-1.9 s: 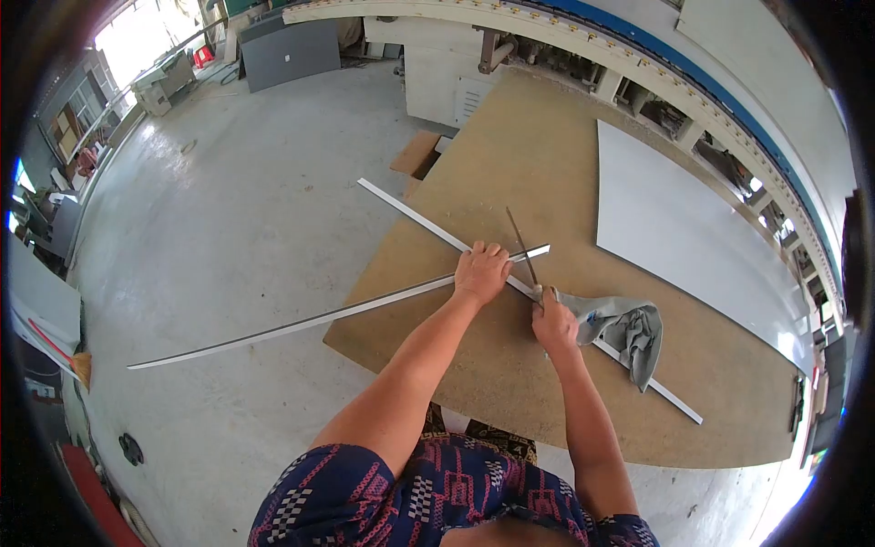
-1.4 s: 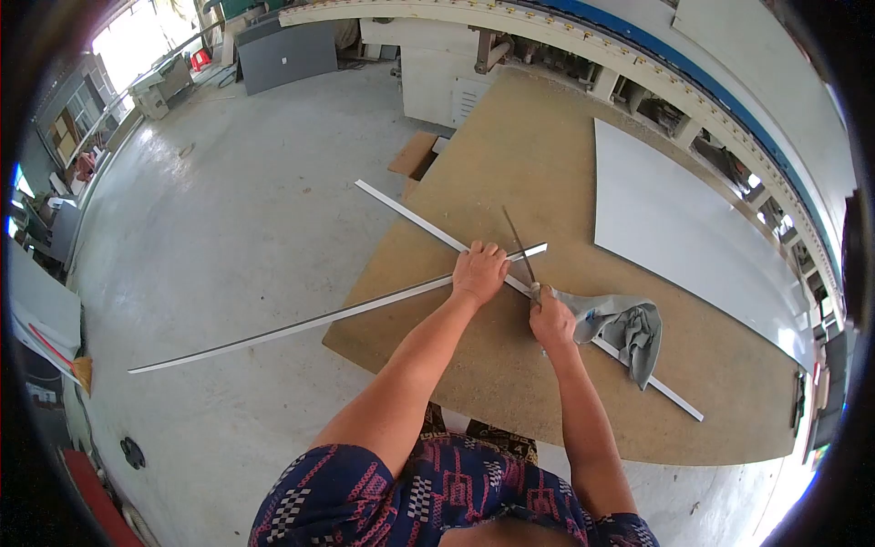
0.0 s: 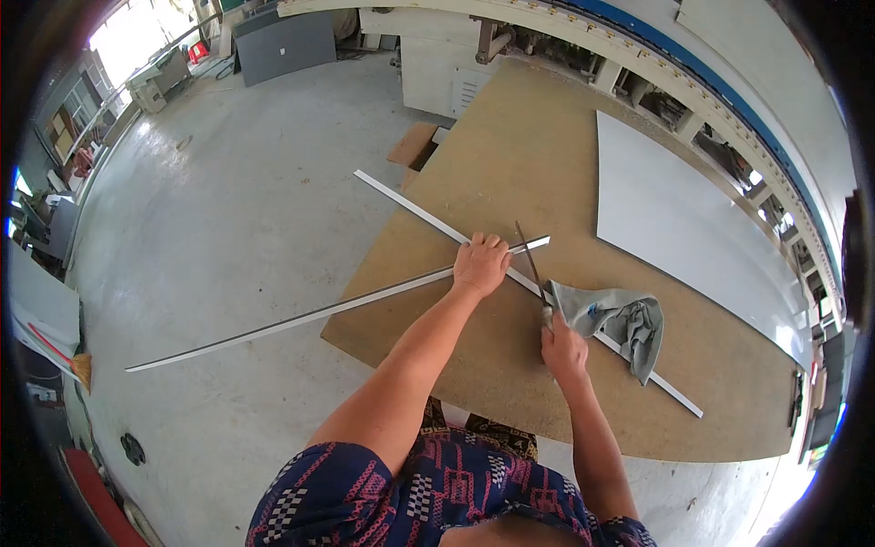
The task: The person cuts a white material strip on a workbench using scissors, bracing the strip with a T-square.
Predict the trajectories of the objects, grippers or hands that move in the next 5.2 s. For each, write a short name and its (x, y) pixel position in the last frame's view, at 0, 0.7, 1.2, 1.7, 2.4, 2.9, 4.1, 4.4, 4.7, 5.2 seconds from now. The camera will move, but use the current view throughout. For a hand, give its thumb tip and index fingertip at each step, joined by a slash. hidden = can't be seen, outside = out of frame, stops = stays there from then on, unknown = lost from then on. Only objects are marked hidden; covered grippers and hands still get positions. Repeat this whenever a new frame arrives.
right hand: (546, 329)/(557, 314) (549, 332)/(559, 313) (549, 335)/(561, 315) (546, 326)/(556, 306) (551, 341)/(562, 322) (550, 336)/(561, 314) (542, 312)/(553, 292) stops

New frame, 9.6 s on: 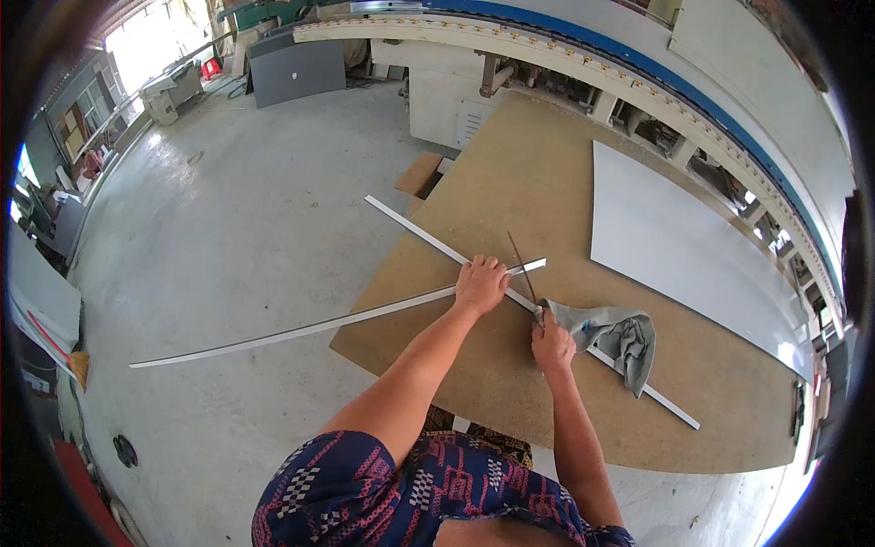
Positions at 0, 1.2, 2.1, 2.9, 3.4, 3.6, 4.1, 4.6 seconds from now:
narrow hand saw: (532, 289) (532, 288) (532, 288) (531, 289) (530, 287) (531, 287) (531, 286) (540, 304)
right hand: (539, 328)/(548, 311) (538, 327)/(548, 310) (537, 328)/(548, 310) (537, 327)/(549, 309) (536, 328)/(547, 316) (537, 327)/(548, 316) (538, 326)/(548, 313) (548, 348)/(556, 337)

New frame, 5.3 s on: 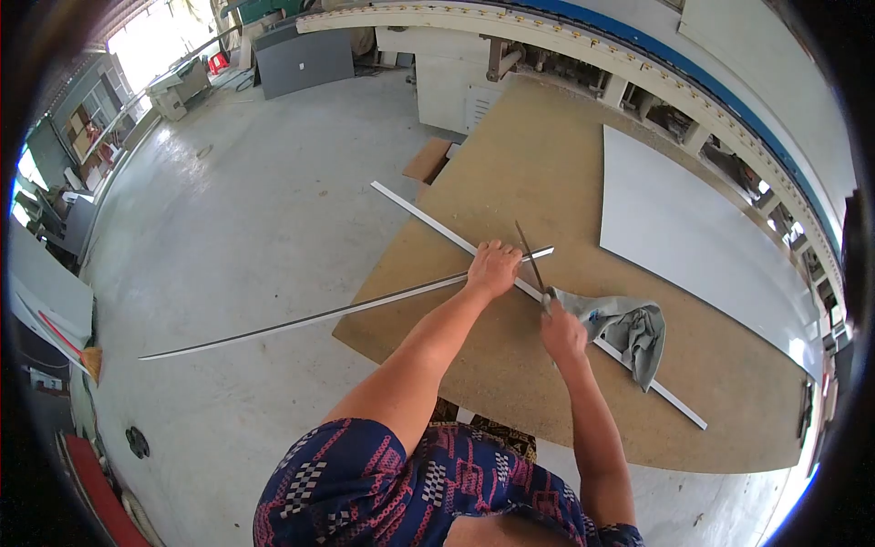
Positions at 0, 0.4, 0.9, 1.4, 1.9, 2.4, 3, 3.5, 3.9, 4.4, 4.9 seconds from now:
narrow hand saw: (540, 279) (547, 300) (542, 288) (538, 279) (535, 269) (535, 267) (537, 274) (537, 273) (535, 268) (536, 273) (543, 285)
right hand: (547, 316)/(554, 311) (555, 345)/(564, 330) (550, 333)/(561, 316) (544, 321)/(556, 305) (539, 304)/(549, 291) (540, 305)/(549, 295) (542, 314)/(554, 297) (542, 313)/(553, 297) (542, 309)/(552, 293) (543, 313)/(553, 298) (552, 329)/(562, 311)

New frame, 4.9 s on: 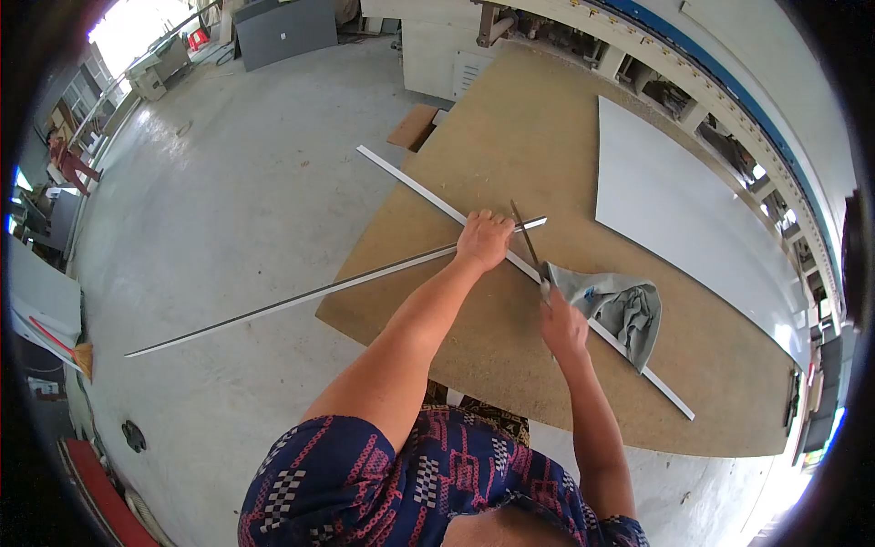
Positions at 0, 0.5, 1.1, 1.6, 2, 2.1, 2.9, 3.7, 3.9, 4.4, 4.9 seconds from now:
narrow hand saw: (536, 260) (537, 265) (530, 250) (534, 260) (540, 274) (535, 263) (529, 246) (538, 267) (526, 238) (524, 232) (529, 245)
right hand: (546, 307)/(556, 288) (547, 316)/(559, 296) (539, 297)/(551, 281) (542, 308)/(554, 286) (544, 322)/(556, 301) (543, 310)/(554, 291) (535, 286)/(545, 268) (543, 311)/(556, 293) (531, 277)/(542, 259) (529, 270)/(540, 250) (534, 284)/(545, 266)

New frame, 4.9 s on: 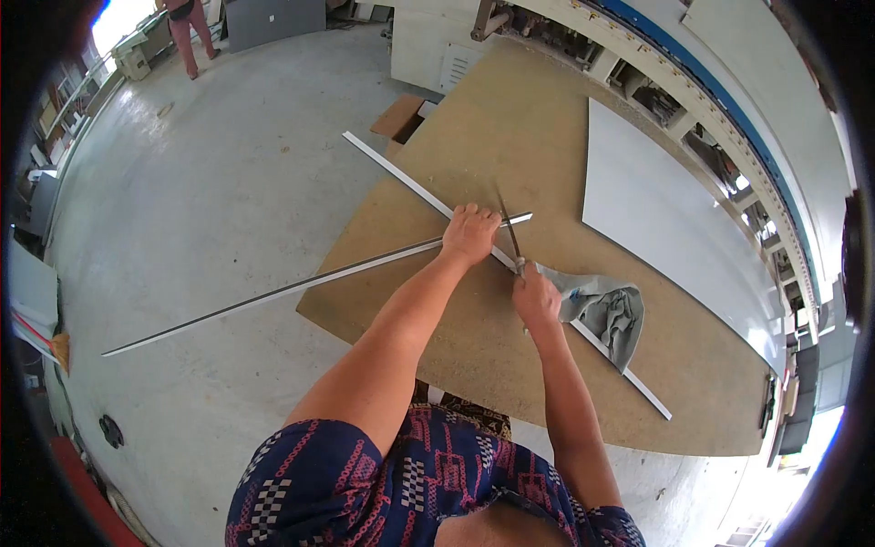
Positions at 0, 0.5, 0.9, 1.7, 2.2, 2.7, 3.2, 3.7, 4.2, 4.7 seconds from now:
narrow hand saw: (515, 242) (516, 242) (526, 267) (514, 241) stops
right hand: (520, 282)/(531, 264) (523, 286)/(532, 268) (533, 319)/(544, 302) (518, 283)/(531, 264) (516, 274)/(527, 255) (517, 276)/(529, 260) (518, 280)/(528, 261) (520, 281)/(531, 261) (523, 290)/(534, 270) (522, 287)/(533, 269)

